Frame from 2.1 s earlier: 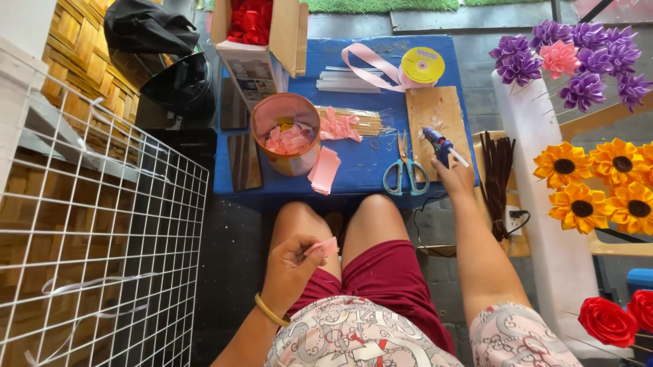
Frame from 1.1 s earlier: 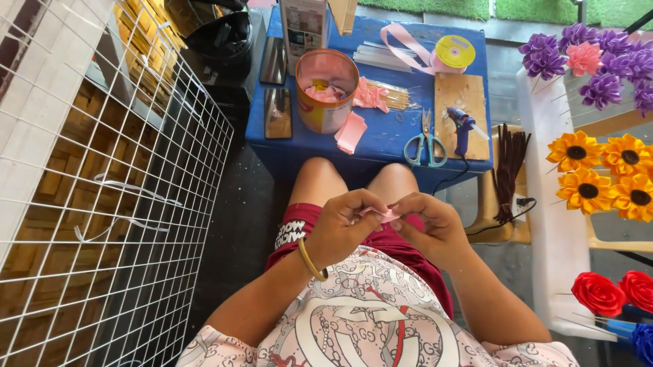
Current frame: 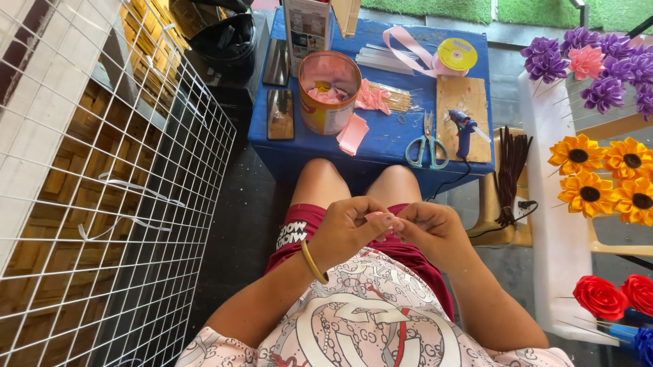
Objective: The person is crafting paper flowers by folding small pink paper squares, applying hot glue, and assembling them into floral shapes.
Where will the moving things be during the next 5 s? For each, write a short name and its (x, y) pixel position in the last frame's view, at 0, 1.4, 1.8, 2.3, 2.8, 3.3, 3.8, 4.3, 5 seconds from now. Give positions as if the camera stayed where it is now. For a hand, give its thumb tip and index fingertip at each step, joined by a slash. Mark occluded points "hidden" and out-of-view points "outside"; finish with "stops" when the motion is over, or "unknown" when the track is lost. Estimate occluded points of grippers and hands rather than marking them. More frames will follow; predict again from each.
teal-handled scissors: (426, 143) (426, 143) (426, 143) (426, 143) (426, 143) (426, 143) (426, 143) (429, 139) (419, 221)
small pink ribbon piece: (386, 220) (390, 218) (390, 218) (386, 227) (380, 215) (386, 232) (373, 220) (368, 196) (369, 188)
left hand: (388, 220)/(392, 215) (377, 215)/(377, 232) (377, 215)/(379, 231) (389, 228)/(388, 235) (379, 215)/(383, 222) (384, 233)/(389, 237) (379, 215)/(376, 229) (374, 197)/(370, 202) (379, 190)/(380, 189)
right hand: (396, 223)/(395, 234) (404, 221)/(406, 230) (404, 222)/(406, 232) (398, 231)/(403, 241) (407, 226)/(401, 222) (393, 232)/(398, 234) (426, 172)/(428, 177) (417, 155)/(434, 158) (416, 239)/(404, 220)

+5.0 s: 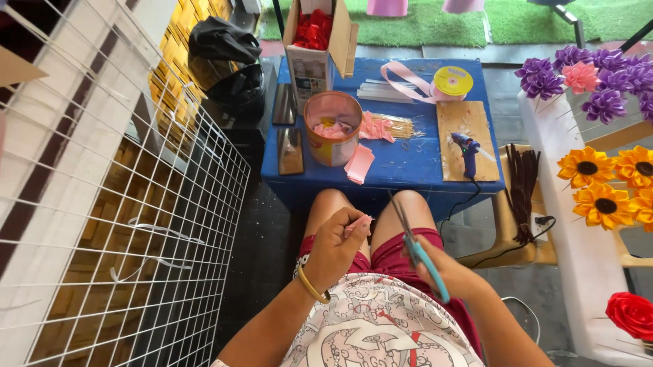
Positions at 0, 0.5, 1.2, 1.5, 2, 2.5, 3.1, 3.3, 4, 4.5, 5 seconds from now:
teal-handled scissors: (415, 250) (415, 293) (415, 289) (427, 272) (432, 251) (433, 239) (436, 166) stops
small pink ribbon piece: (359, 224) (371, 251) (370, 249) (372, 246) (375, 241) (368, 247) (335, 228) (336, 225) (381, 201) (386, 141) hidden
left hand: (367, 226)/(369, 224) (384, 256)/(386, 252) (385, 255)/(387, 251) (382, 249)/(386, 247) (372, 236)/(380, 242) (372, 240)/(375, 247) (334, 225)/(341, 232) (332, 225)/(342, 224) (361, 224)/(343, 199) (357, 233)/(342, 211) (355, 234)/(350, 218)
right hand: (416, 268)/(404, 249) (413, 306)/(409, 288) (408, 309)/(417, 293) (427, 297)/(422, 282) (417, 280)/(435, 255) (417, 260)/(442, 239) (428, 176)/(445, 176) (425, 175)/(443, 172) (391, 199)/(388, 195) (385, 147)/(389, 145) (399, 235)/(395, 240)

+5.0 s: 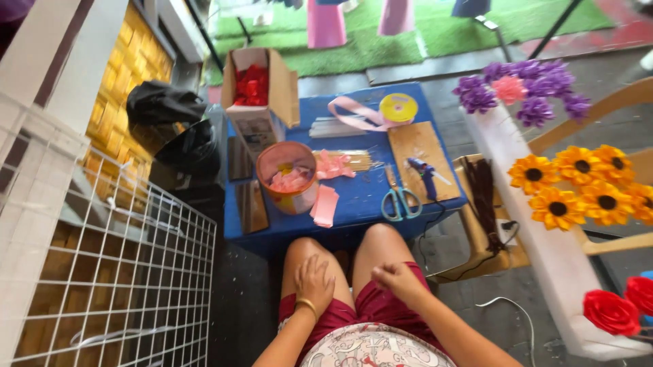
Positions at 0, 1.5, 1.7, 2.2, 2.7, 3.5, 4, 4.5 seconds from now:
left hand: (333, 278)/(325, 261) (354, 328)/(356, 329) (361, 334)/(365, 325) (362, 335)/(362, 327) (354, 321)/(359, 324) (358, 330)/(356, 330) (355, 330)/(360, 328) (361, 341)/(363, 336)
right hand: (376, 273)/(373, 277) (367, 318)/(370, 323) (360, 318)/(366, 324) (360, 323)/(366, 325) (361, 315)/(368, 323) (358, 322)/(365, 324) (357, 322)/(365, 325) (361, 333)/(367, 343)

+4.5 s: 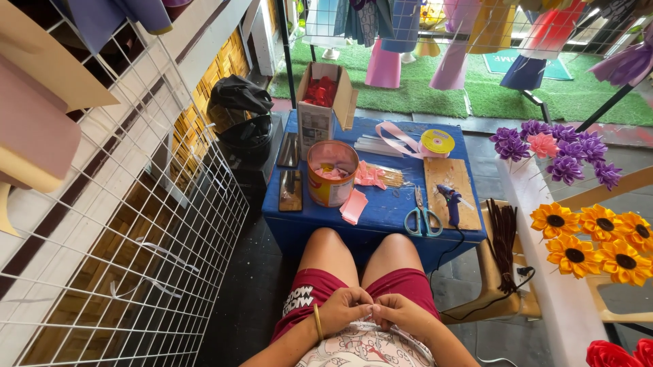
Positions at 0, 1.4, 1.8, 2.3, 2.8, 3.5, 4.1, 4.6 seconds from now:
small pink ribbon piece: hidden hidden hidden (359, 206) (362, 207) (376, 256) (387, 281) (386, 274)
left hand: (371, 311)/(374, 307) (356, 284)/(358, 295) (322, 298)/(329, 295) (270, 349)/(275, 338) (297, 311)/(298, 301) (370, 259)/(370, 268) (375, 267)/(378, 278) (376, 267)/(379, 272)
right hand: (372, 307)/(375, 319) (385, 284)/(384, 303) (378, 280)/(386, 282) (362, 220)/(365, 222) (358, 213)/(361, 211) (386, 263)/(388, 236) (394, 277)/(385, 272) (392, 275)/(385, 269)

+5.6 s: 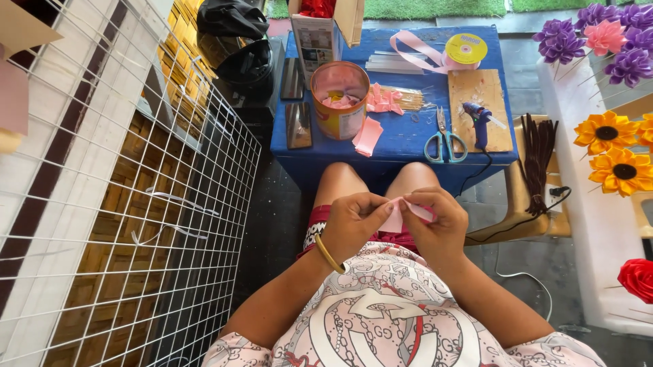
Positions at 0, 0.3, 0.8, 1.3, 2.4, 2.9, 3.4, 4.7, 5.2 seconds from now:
small pink ribbon piece: (400, 213) (395, 214) (387, 209) (390, 211) (371, 222) (358, 220) (361, 215) (388, 205) (389, 209)
left hand: (389, 207)/(393, 206) (385, 206)/(393, 203) (377, 199)/(385, 197) (379, 204)/(387, 203) (366, 206)/(368, 210) (354, 205)/(356, 210) (354, 199)/(357, 203) (380, 219)/(380, 223) (385, 219)/(386, 208)
right hand: (399, 202)/(404, 199) (404, 215)/(386, 200) (390, 218)/(391, 188) (398, 210)/(395, 204) unknown

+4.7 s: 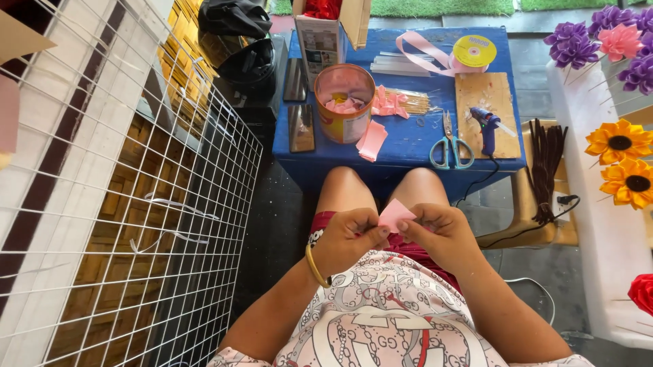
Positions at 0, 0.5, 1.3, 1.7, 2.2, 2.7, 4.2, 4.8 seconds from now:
blue hot glue gun: (488, 124) (488, 124) (488, 124) (485, 125) (485, 167) (438, 223) stops
small pink ribbon piece: (395, 216) (396, 222) (375, 207) (372, 205) (383, 207) (385, 219) (378, 215) (378, 217)
left hand: (386, 229)/(386, 234) (391, 232)/(393, 221) (365, 216)/(369, 206) (362, 215)/(366, 206) (376, 213)/(379, 205) (375, 220)/(380, 218) (371, 221)/(376, 216) (368, 224)/(373, 220)
right hand: (401, 227)/(402, 233) (401, 233)/(405, 239) (482, 171)/(494, 162) (474, 138)/(481, 141) (475, 187)/(475, 177) (441, 240)/(453, 226) (443, 242)/(455, 229) (440, 240)/(450, 227)

